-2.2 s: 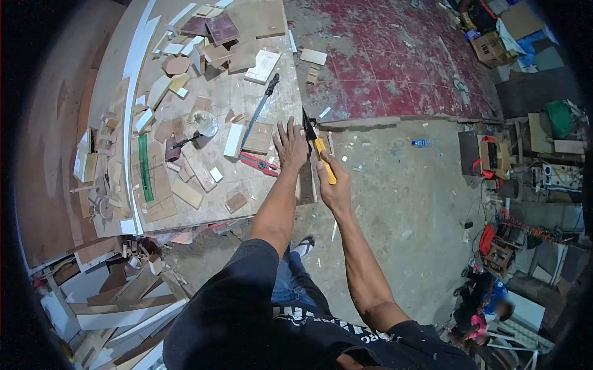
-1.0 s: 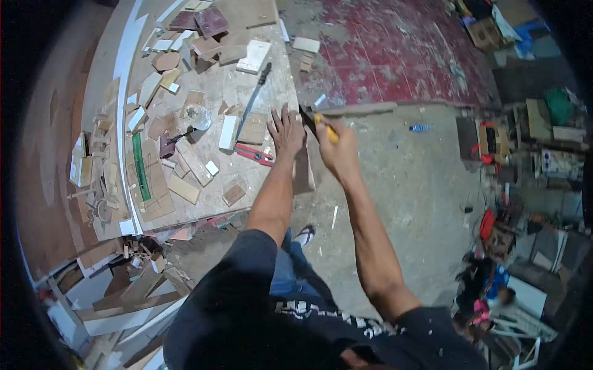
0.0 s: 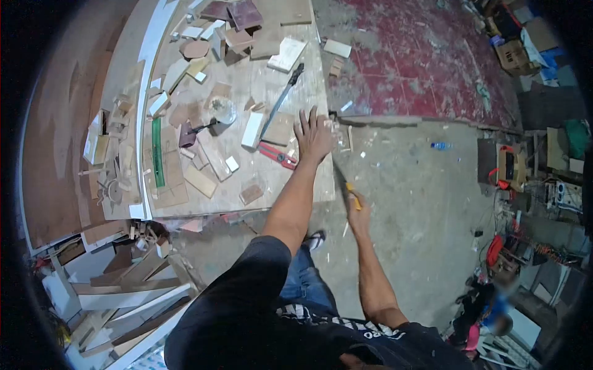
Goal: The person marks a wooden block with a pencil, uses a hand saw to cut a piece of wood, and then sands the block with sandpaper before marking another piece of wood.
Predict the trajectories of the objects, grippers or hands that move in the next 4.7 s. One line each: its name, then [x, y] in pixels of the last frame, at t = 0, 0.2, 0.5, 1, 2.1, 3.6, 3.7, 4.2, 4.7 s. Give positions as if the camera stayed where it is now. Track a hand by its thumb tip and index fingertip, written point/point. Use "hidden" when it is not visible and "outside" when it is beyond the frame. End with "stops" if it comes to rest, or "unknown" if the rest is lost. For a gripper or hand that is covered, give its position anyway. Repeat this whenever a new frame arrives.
yellow-handled hand saw: [347, 185] [373, 192] [376, 220] [382, 249] [293, 12] [273, 24] stops
small brown plywood piece: [329, 125] [326, 124] [331, 126] [318, 151] hidden [174, 247] [169, 238] hidden hidden
maroon sandpaper sheet: [187, 134] [187, 134] [187, 134] [187, 134] [187, 134] [187, 134] [187, 134] [192, 130] [164, 131]
pale rectangular wooden sanding block: hidden hidden hidden hidden hidden [183, 108] [179, 110] [253, 170] [246, 165]
left hand: [331, 136]/[320, 122] [328, 127]/[323, 117] [329, 127]/[327, 112] [323, 155]/[326, 145] [262, 202]/[269, 194] [176, 243]/[178, 245] [172, 231]/[171, 232] [189, 136]/[189, 117] [155, 138]/[154, 134]
right hand: [351, 196]/[352, 190] [379, 211]/[379, 203] [378, 246]/[380, 235] [381, 274]/[384, 262] [291, 37]/[288, 24] [181, 115]/[188, 102] [176, 118]/[185, 106] [265, 166]/[249, 157] [248, 164]/[250, 148]

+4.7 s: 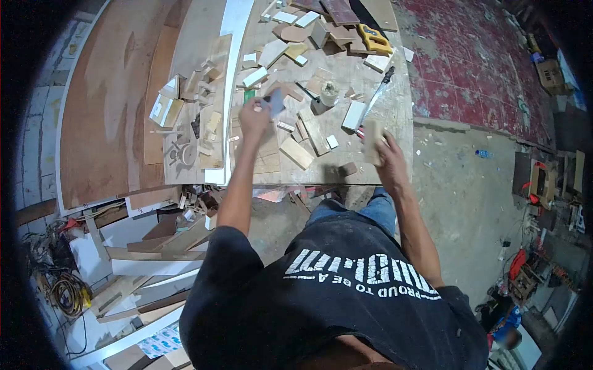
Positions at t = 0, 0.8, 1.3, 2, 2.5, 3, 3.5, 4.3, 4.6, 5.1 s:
small brown plywood piece: hidden hidden hidden [338, 146] [384, 128] [385, 123] [371, 109] [369, 130] [366, 142] [371, 143]
maroon sandpaper sheet: [272, 102] [330, 163] [334, 166] [361, 138] [394, 105] [404, 95] [390, 86] [389, 76] [367, 108] [368, 102]
pale rectangular wooden sanding block: [372, 142] [346, 158] [343, 163] [360, 145] [392, 126] [400, 117] [388, 100] hidden hidden hidden
left hand: [267, 105]/[264, 102] [328, 163]/[333, 158] [314, 161]/[335, 160] [350, 158]/[341, 129] [381, 140]/[382, 114] [381, 129]/[388, 110] [366, 116]/[370, 101] [362, 124]/[370, 129] [364, 131]/[373, 136] [366, 134]/[373, 139]
right hand: [378, 141]/[374, 129] [344, 169]/[348, 152] [345, 179]/[350, 163] [363, 158]/[363, 143] [399, 117]/[395, 116] [408, 104]/[403, 105] [393, 89]/[393, 87] [395, 84]/[394, 77] [370, 118]/[377, 112] [375, 110]/[379, 107]

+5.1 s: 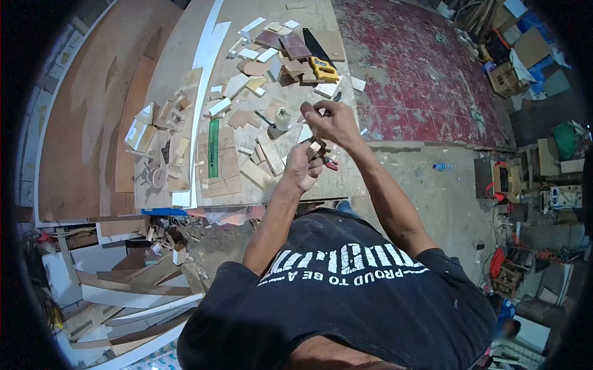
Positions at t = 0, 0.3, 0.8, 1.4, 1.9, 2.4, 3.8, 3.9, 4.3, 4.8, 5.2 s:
small brown plywood piece: [315, 146] [311, 150] [312, 146] [314, 139] [305, 129] [298, 126] [305, 125] [306, 123] [304, 115] [302, 119] [303, 121]
maroon sandpaper sheet: [309, 111] [306, 119] [307, 120] [334, 110] [324, 116] [320, 147] [320, 97] [320, 96] [324, 120] [313, 94] [312, 91]
left hand: [310, 139]/[316, 143] [308, 140]/[314, 144] [322, 151]/[328, 153] [317, 134]/[324, 131] [306, 123]/[317, 119] [299, 120]/[300, 115] [309, 127]/[303, 112] [310, 123]/[303, 110] [309, 115]/[301, 102] [313, 120]/[314, 112] [309, 121]/[306, 112]
right hand: [313, 113]/[318, 114] [306, 121]/[314, 121] [307, 123]/[315, 122] [333, 122]/[338, 112] [322, 131]/[331, 115] [320, 158]/[324, 141] [322, 108]/[323, 95] [322, 108]/[324, 94] [323, 129]/[327, 115] [318, 102]/[319, 93] [317, 98]/[318, 92]

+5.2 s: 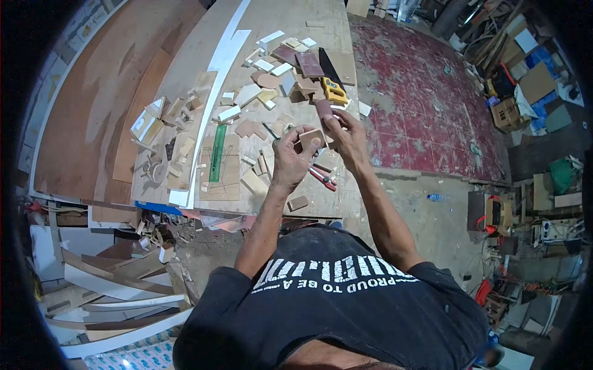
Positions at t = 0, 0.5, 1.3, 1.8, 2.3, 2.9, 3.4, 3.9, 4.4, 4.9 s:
small brown plywood piece: [312, 140] [310, 138] [319, 148] [304, 142] [318, 157] [298, 154] [306, 165] [240, 197] [248, 225] [253, 223]
maroon sandpaper sheet: [324, 112] [329, 126] [325, 102] [321, 112] [322, 113] [316, 129] [304, 123] [353, 180] [321, 127] [313, 126]
left hand: [318, 140]/[316, 132] [316, 142]/[313, 128] [325, 145]/[326, 143] [312, 146]/[308, 137] [319, 163]/[319, 157] [306, 156]/[301, 137] [314, 173]/[306, 150] [247, 196]/[239, 187] [255, 220]/[246, 217] [249, 220]/[245, 214]
right hand: [329, 119]/[329, 114] [329, 136]/[336, 120] [334, 107]/[330, 99] [326, 121]/[325, 112] [325, 121]/[327, 118] [321, 135]/[320, 128] [305, 124]/[307, 122] [351, 176]/[357, 173] [317, 130]/[322, 124] [301, 203]/[297, 193]

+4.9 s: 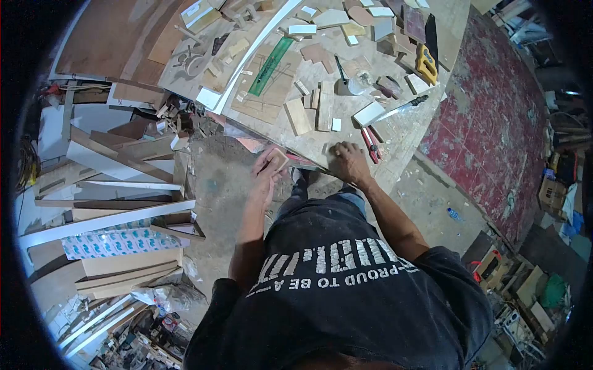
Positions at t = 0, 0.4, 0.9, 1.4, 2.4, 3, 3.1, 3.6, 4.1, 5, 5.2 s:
small brown plywood piece: [277, 161] [310, 138] [368, 134] [371, 127] [359, 108] [353, 106] [353, 106] [345, 110] [341, 115] [322, 133] [314, 134]
small brown rectangular plywood piece: [335, 152] [345, 137] [382, 139] [384, 124] [382, 115] [377, 113] [377, 113] [368, 114] [363, 111] [330, 117] [320, 117]
left hand: [274, 157]/[273, 147] [311, 141]/[308, 126] [373, 137]/[368, 125] [374, 140]/[370, 106] [363, 119]/[365, 90] [362, 113]/[355, 90] [363, 112]/[355, 91] [357, 115]/[345, 97] [356, 122]/[342, 99] [327, 136]/[320, 113] [319, 135]/[309, 114]
right hand: [337, 160]/[338, 148] [346, 151]/[359, 129] [376, 152]/[394, 135] [380, 145]/[396, 120] [383, 138]/[391, 110] [382, 133]/[386, 107] [380, 131]/[385, 105] [377, 128]/[375, 109] [371, 127]/[369, 105] [345, 122]/[330, 101] [335, 121]/[320, 104]

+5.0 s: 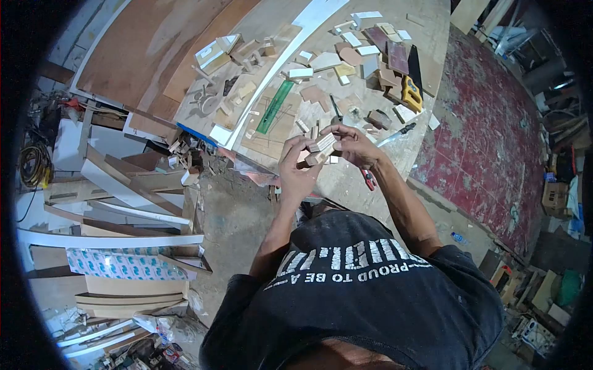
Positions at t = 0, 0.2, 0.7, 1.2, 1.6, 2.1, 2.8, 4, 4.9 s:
small brown plywood piece: [317, 157] [311, 158] [304, 151] [306, 148] [302, 149] [305, 146] [300, 144] [298, 138] [302, 136]
small brown rectangular plywood piece: [322, 143] [315, 144] [308, 142] [315, 138] [313, 140] [323, 140] [319, 139] [315, 144] [320, 141]
left hand: [321, 160]/[314, 141] [315, 160]/[306, 142] [308, 156]/[299, 136] [312, 153]/[306, 133] [314, 149]/[303, 133] [322, 153]/[309, 134] [315, 152]/[304, 130] [306, 150]/[305, 128] [313, 151]/[306, 126]
right hand: [335, 147]/[323, 131] [327, 147]/[315, 134] [319, 151]/[312, 131] [321, 145]/[319, 132] [319, 147]/[318, 133] [327, 155]/[329, 135] [323, 155]/[324, 133] [314, 160]/[325, 142] [319, 159]/[329, 138]

